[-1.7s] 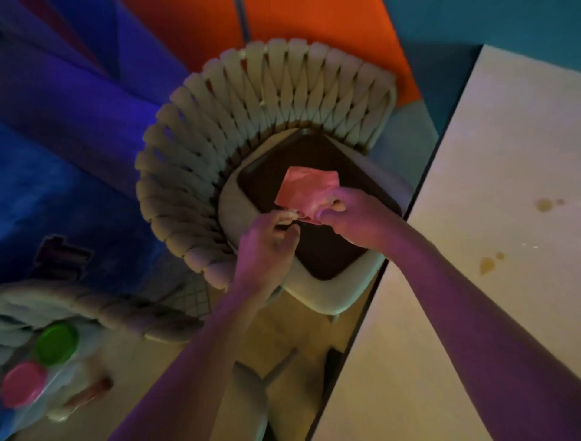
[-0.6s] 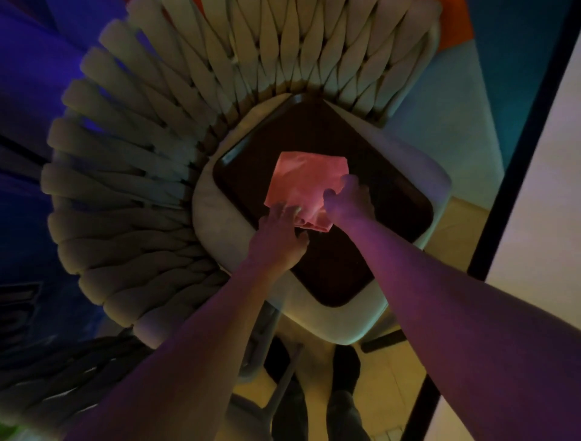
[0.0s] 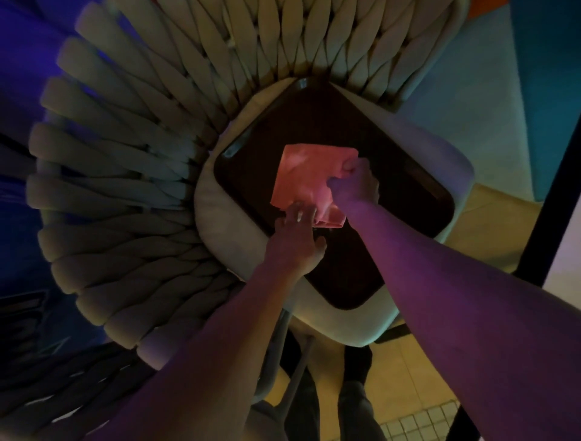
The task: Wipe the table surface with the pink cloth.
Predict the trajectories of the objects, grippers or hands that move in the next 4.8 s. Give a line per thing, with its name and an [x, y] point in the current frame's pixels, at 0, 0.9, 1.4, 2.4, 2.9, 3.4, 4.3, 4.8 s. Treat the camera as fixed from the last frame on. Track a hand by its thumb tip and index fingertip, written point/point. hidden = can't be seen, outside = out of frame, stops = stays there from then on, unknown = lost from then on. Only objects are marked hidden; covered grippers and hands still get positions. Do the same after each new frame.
pink cloth: [314, 182] [320, 245] outside outside outside outside outside outside
left hand: [322, 239]/[313, 205] [263, 221]/[302, 227] outside outside outside outside outside outside
right hand: [330, 176]/[345, 163] [366, 228]/[369, 229] outside outside outside outside outside outside

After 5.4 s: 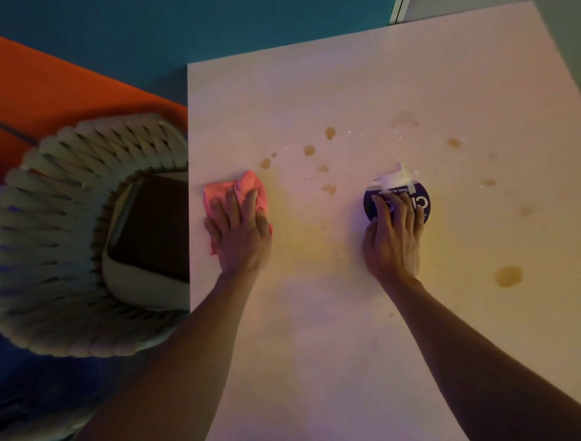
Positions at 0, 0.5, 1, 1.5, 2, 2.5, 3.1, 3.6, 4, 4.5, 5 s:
pink cloth: [237, 207] [322, 203] [251, 211] [292, 134] [265, 165] [339, 136] [340, 141] [339, 142] [349, 137] [373, 125] [377, 130]
left hand: [260, 219]/[249, 195] [340, 226]/[342, 200] [270, 225]/[264, 203] [315, 145]/[305, 125] [281, 183]/[280, 163] [364, 153]/[360, 128] [299, 180]/[291, 159] [298, 179]/[291, 157] stops
right hand: [378, 223]/[382, 200] [380, 223]/[382, 197] [387, 206]/[381, 185] [388, 170]/[385, 155] [389, 170]/[386, 154] [386, 170]/[385, 154] [359, 139]/[363, 122] [323, 146]/[324, 128] [338, 139]/[336, 123] [362, 126]/[360, 111] [369, 131]/[368, 116]

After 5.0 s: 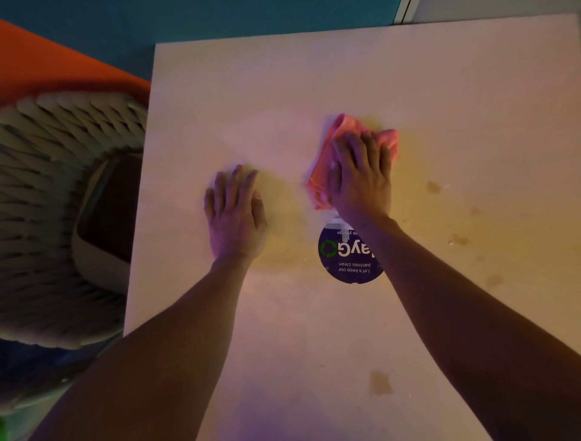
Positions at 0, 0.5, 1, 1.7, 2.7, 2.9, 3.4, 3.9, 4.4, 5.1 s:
pink cloth: [350, 160] [406, 171] [459, 191] [456, 159] [518, 255] [563, 294] [531, 272] [423, 293] [413, 313] [288, 297]
left hand: [251, 202]/[249, 175] [251, 200]/[250, 177] [307, 182]/[289, 162] [345, 178]/[327, 155] [352, 176]/[332, 154] [351, 189]/[339, 166] [293, 269]/[284, 243] [295, 270]/[283, 242] [229, 303]/[217, 278] [221, 314]/[211, 287]
right hand: [340, 161]/[343, 140] [394, 172]/[398, 151] [448, 192]/[456, 170] [438, 168]/[445, 144] [500, 260]/[509, 231] [544, 298]/[559, 269] [503, 272]/[522, 246] [403, 298]/[413, 271] [390, 318]/[407, 291] [273, 309]/[274, 278]

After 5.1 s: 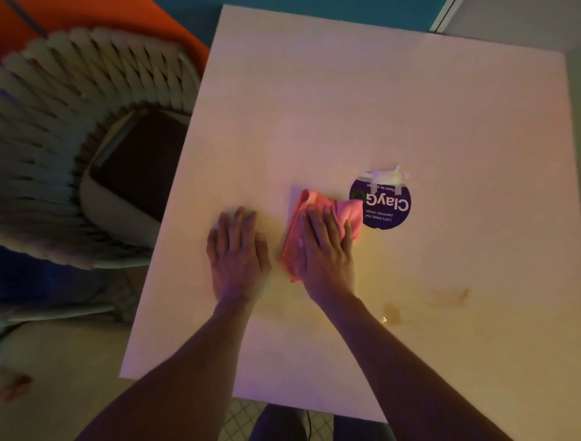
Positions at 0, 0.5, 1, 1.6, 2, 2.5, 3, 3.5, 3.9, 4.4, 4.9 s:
pink cloth: [320, 231] [350, 252] [380, 295] [498, 283] [510, 283] [433, 351] [466, 312] [441, 348] [381, 339] [479, 378] [540, 353]
left hand: [255, 240]/[248, 216] [255, 238]/[248, 215] [279, 258]/[271, 235] [362, 279]/[357, 252] [364, 280]/[356, 251] [334, 301]/[332, 280] [321, 324]/[317, 293] [321, 324]/[318, 295] [319, 324]/[318, 296] [318, 324]/[319, 298] [328, 274]/[322, 254]
right hand: [305, 240]/[309, 214] [326, 265]/[339, 234] [363, 302]/[367, 273] [482, 288]/[491, 264] [475, 293]/[493, 266] [412, 365]/[420, 331] [436, 331]/[451, 296] [421, 355]/[433, 327] [357, 350]/[369, 319] [457, 381]/[476, 356] [516, 349]/[543, 334]

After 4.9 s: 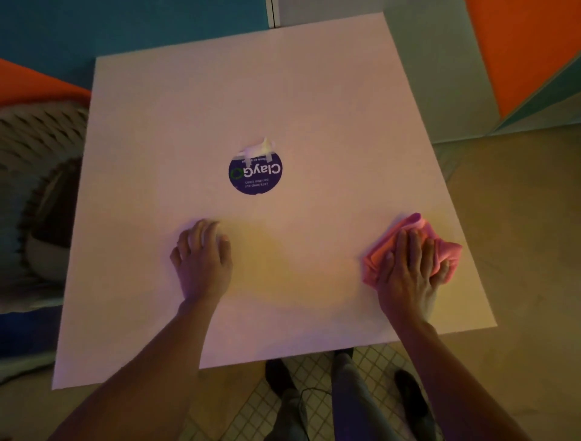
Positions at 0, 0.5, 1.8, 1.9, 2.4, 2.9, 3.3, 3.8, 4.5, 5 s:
pink cloth: [411, 252] [392, 178] [230, 177] [206, 168] [137, 171] [141, 169] [117, 157] [90, 221] [162, 262] [196, 271]
left hand: [221, 243]/[214, 229] [230, 232]/[217, 213] [104, 212]/[97, 198] [104, 213]/[97, 199] [111, 211]/[103, 199] [168, 159]/[168, 144] [139, 141]/[133, 125] [114, 213]/[106, 195] [185, 279]/[191, 248] [224, 272]/[219, 243]
right hand: [393, 256]/[411, 236] [375, 183]/[388, 167] [216, 190]/[221, 168] [192, 180]/[196, 159] [165, 165]/[163, 147] [204, 170]/[204, 151] [203, 169]/[203, 150] [204, 170]/[203, 151] [271, 228]/[260, 205] [274, 242]/[264, 215]

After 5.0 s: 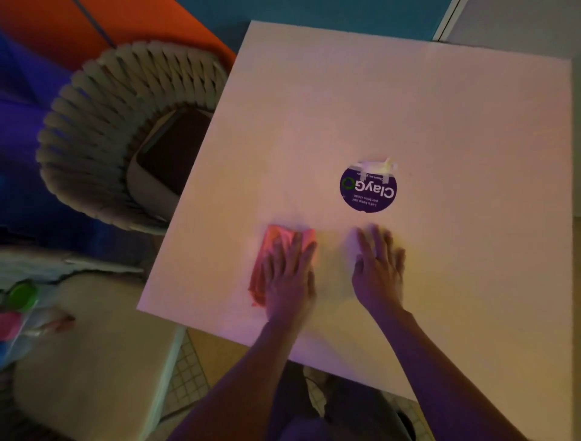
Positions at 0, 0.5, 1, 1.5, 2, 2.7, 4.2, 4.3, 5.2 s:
pink cloth: [282, 262] [232, 299] [302, 293] [270, 302] [197, 243] [109, 188] [208, 164] [210, 164] [196, 158]
left hand: [307, 274]/[311, 245] [253, 321]/[255, 282] [316, 307]/[323, 279] [245, 276]/[244, 244] [185, 242]/[187, 229] [89, 187]/[90, 182] [197, 154]/[199, 154] [199, 154]/[200, 153] [180, 166]/[176, 158]
right hand: [361, 264]/[361, 234] [364, 297]/[368, 264] [360, 288]/[368, 263] [268, 264]/[275, 267] [182, 222]/[175, 214] [118, 174]/[121, 162] [219, 159]/[226, 159] unknown

